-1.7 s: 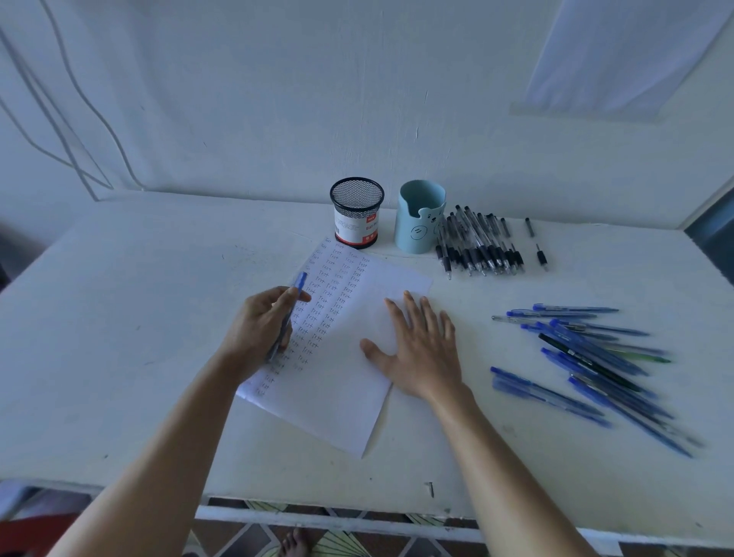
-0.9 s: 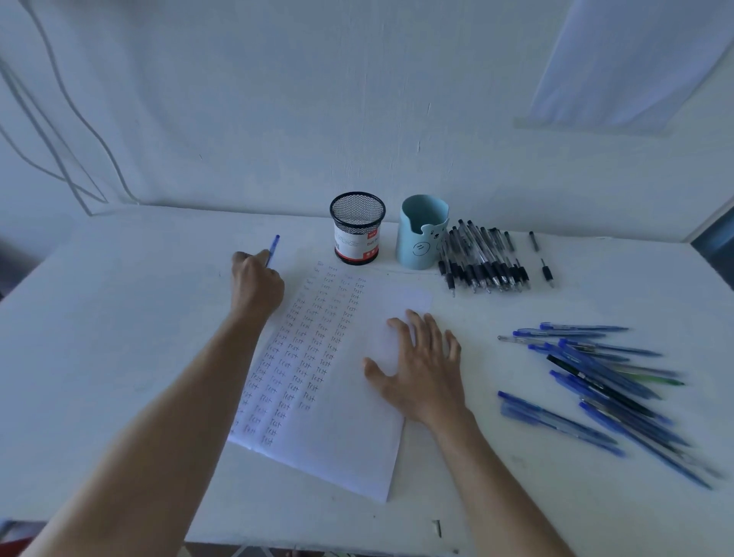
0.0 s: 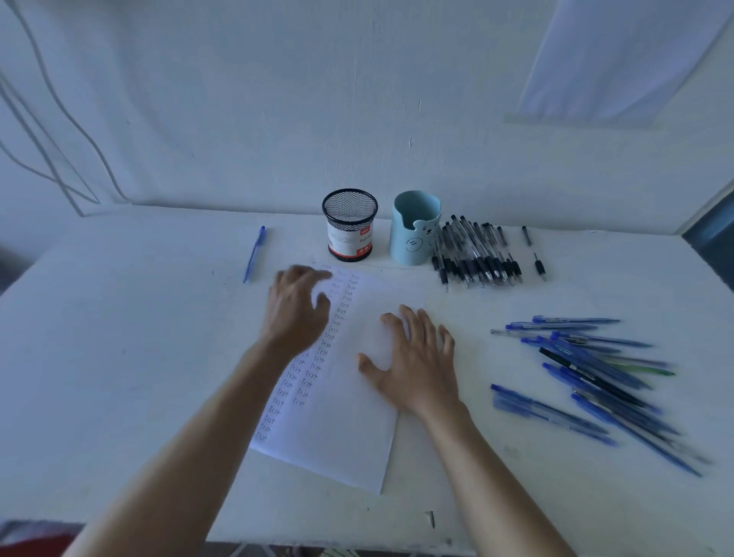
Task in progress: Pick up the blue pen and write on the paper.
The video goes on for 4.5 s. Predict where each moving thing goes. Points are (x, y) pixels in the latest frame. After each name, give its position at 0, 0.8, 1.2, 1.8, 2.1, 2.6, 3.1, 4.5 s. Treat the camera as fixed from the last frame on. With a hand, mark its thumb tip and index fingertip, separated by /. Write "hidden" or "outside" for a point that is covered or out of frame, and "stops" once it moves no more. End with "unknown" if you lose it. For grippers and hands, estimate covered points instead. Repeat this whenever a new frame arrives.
blue stick pen: (554, 424) (508, 376) (488, 355) (406, 329) (358, 293) (337, 302) (332, 305) (293, 284)
blue retractable pen: (549, 409) (549, 409) (484, 369) (488, 350) stops
translucent blue pen cap: (512, 407) hidden hidden (437, 290) (389, 306) (363, 325) (368, 327) hidden
left hand: (318, 296)/(326, 274) (350, 336)/(350, 316) (349, 337)/(350, 317) (350, 339)/(350, 313) (326, 330)/(342, 299) (336, 294)/(350, 300) (328, 286)/(333, 309) (300, 272)/(306, 283)
right hand: (363, 356)/(385, 317) (493, 415)/(487, 381) (483, 359)/(472, 349) (421, 289)/(426, 279) (388, 303)/(394, 302) (358, 325)/(353, 329) (352, 316)/(357, 333) (400, 319)/(395, 322)

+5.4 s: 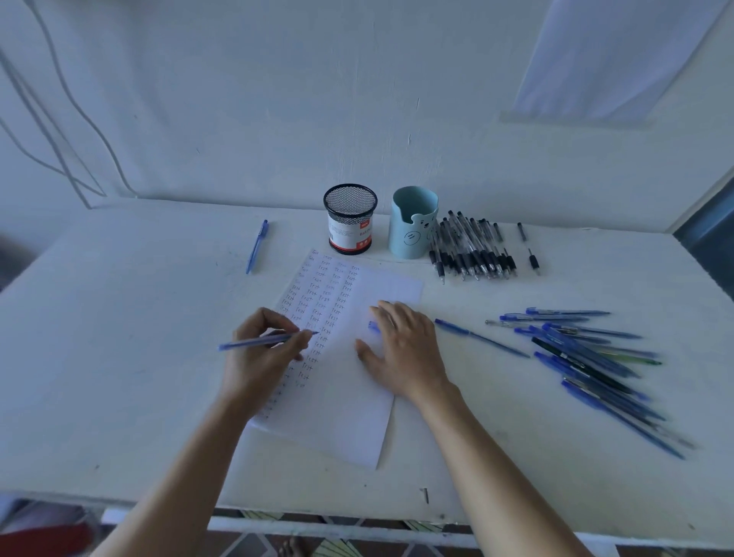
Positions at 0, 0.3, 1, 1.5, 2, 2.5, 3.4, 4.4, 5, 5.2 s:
blue stick pen: (268, 340) (254, 354) (258, 354) (260, 356) (264, 358) (257, 353) (320, 321) (326, 305) (292, 262) (274, 244)
translucent blue pen cap: (375, 327) (376, 328) (377, 328) (376, 327) (377, 327) (378, 327) (385, 319) (361, 298) (306, 241) (285, 230)
left hand: (311, 334)/(291, 339) (279, 368)/(259, 364) (278, 368)/(255, 361) (279, 370)/(256, 361) (282, 371)/(263, 363) (282, 366)/(260, 362) (328, 322)/(326, 325) (332, 293)/(339, 299) (284, 271)/(284, 264) (262, 251)/(264, 253)
right hand: (359, 340)/(375, 317) (360, 339)/(376, 314) (360, 339)/(380, 313) (360, 339)/(380, 313) (360, 340)/(380, 311) (363, 340)/(380, 312) (380, 325)/(382, 315) (376, 324)/(394, 286) (367, 326)/(381, 298) (365, 325)/(382, 301)

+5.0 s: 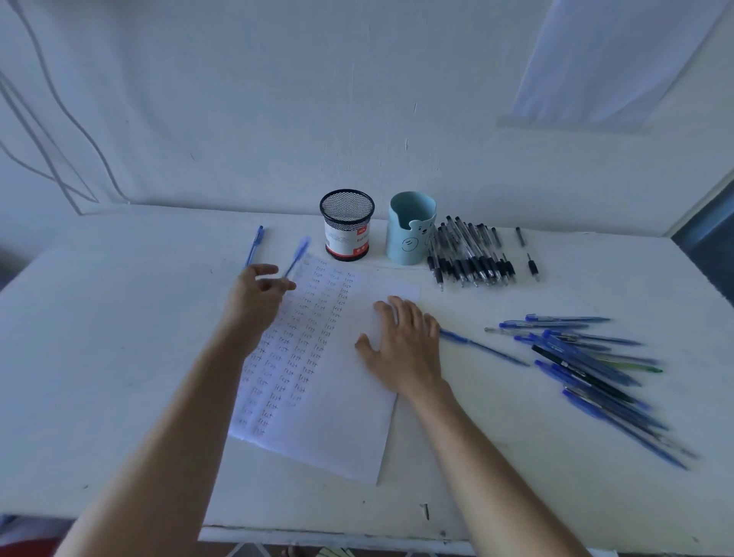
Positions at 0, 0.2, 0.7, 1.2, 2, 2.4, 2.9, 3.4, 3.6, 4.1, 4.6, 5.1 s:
blue stick pen: (288, 271) (269, 251) (260, 247) (257, 263) stops
blue retractable pen: (482, 348) (482, 348) (482, 348) (482, 348) (467, 335) (367, 354) (360, 354) (341, 314) (317, 309) (275, 319) (253, 352) (244, 355)
translucent blue pen cap: (302, 249) (280, 238) (261, 238) stops
left hand: (279, 280)/(280, 272) (257, 259)/(260, 261) (258, 257)/(248, 254) (342, 312)/(341, 289) (352, 327)/(343, 301) (328, 324)/(333, 311) (374, 352)/(349, 338) (337, 312)/(347, 300) (308, 279)/(323, 306) (262, 271)/(287, 302) (300, 349)/(279, 355) (266, 372)/(244, 364)
right hand: (364, 336)/(378, 306) (363, 335)/(380, 309) (364, 335)/(380, 311) (364, 337)/(380, 311) (462, 345)/(457, 330) (363, 326)/(375, 311) (396, 330)/(401, 308) (396, 328)/(399, 303) (367, 351)/(378, 320) (361, 343)/(378, 308) stops

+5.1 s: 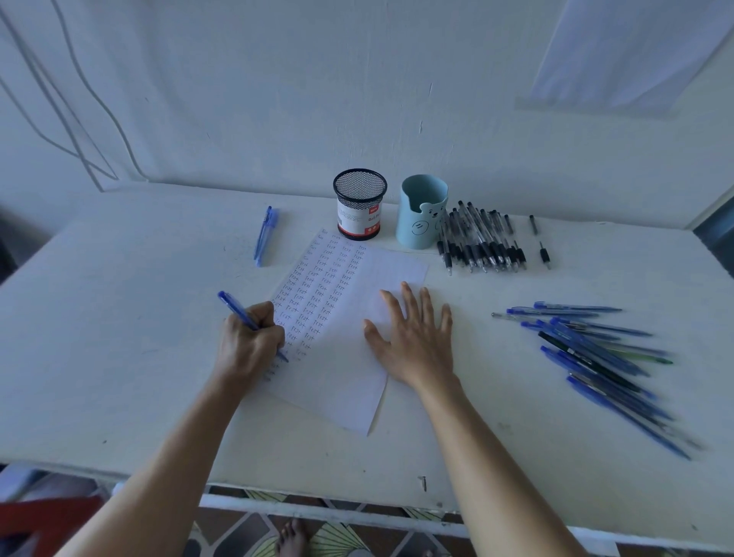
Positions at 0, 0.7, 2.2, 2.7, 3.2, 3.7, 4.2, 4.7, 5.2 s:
blue retractable pen: (253, 326) (257, 328) (263, 317) (282, 316) (279, 239) (272, 228) (269, 238) stops
clear pen with dark grip: (526, 318) (526, 318) (526, 318) (526, 318) (526, 318) (526, 318) (526, 318) (517, 311) (507, 304)
sheet of paper with writing: (331, 327) (331, 327) (331, 327) (331, 327) (331, 327) (331, 327) (356, 330) stops
left hand: (274, 345)/(254, 336) (278, 346)/(257, 335) (258, 282)/(278, 298) (293, 288)/(300, 312) (278, 241)/(275, 231) (273, 230)/(260, 231) (361, 298)/(358, 281) stops
right hand: (370, 320)/(386, 288) (370, 321)/(387, 287) (369, 320)/(386, 287) (369, 319)/(386, 287) (368, 318)/(385, 287) (367, 319)/(386, 288) (385, 326)/(400, 292) (495, 314)/(490, 296) (484, 307)/(478, 299)

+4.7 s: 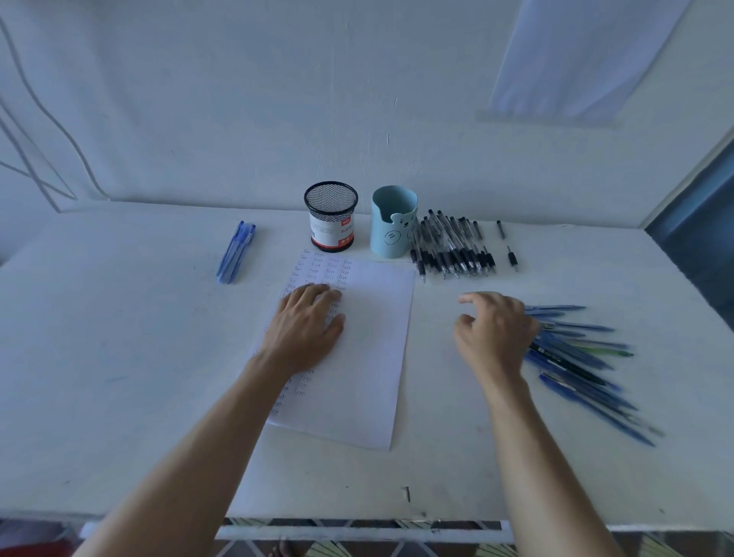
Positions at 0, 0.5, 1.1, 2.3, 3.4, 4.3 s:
clear pen with dark grip: (488, 314) (479, 308) (364, 349) (296, 297) (255, 347) (260, 350)
left hand: (338, 314)/(336, 292) (339, 315)/(336, 293) (335, 313)/(337, 294) (291, 292)/(297, 306) (275, 363)/(256, 356) (280, 365)/(261, 358)
right hand: (468, 318)/(462, 301) (458, 312)/(452, 305) (357, 311)/(366, 310) (380, 317)/(386, 291) (354, 342)/(367, 303) (354, 342)/(367, 303)

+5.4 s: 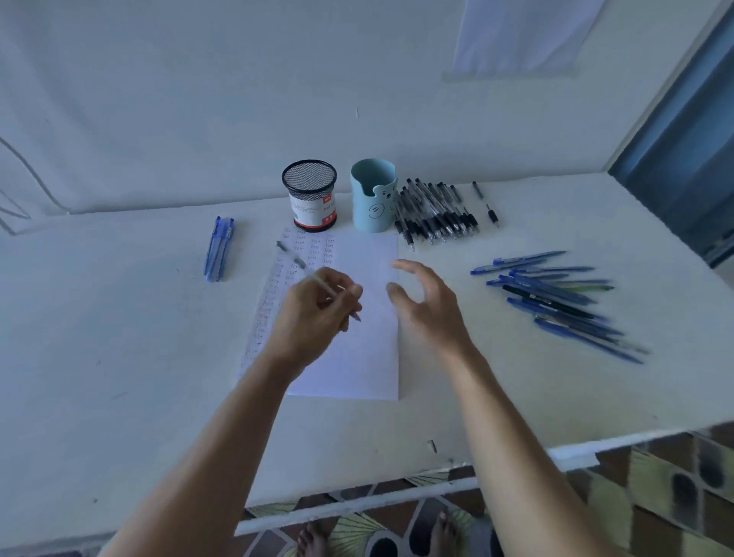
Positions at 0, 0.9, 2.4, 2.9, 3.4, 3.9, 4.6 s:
clear pen with dark grip: (319, 280) (700, 541) hidden hidden hidden hidden hidden
left hand: (356, 288)/(352, 299) outside (573, 530)/(550, 509) (726, 544)/(681, 497) outside (448, 357)/(419, 314) (310, 330)/(306, 305)
right hand: (390, 285)/(391, 263) outside (589, 536)/(594, 515) outside outside (481, 366)/(467, 304) (341, 323)/(349, 289)

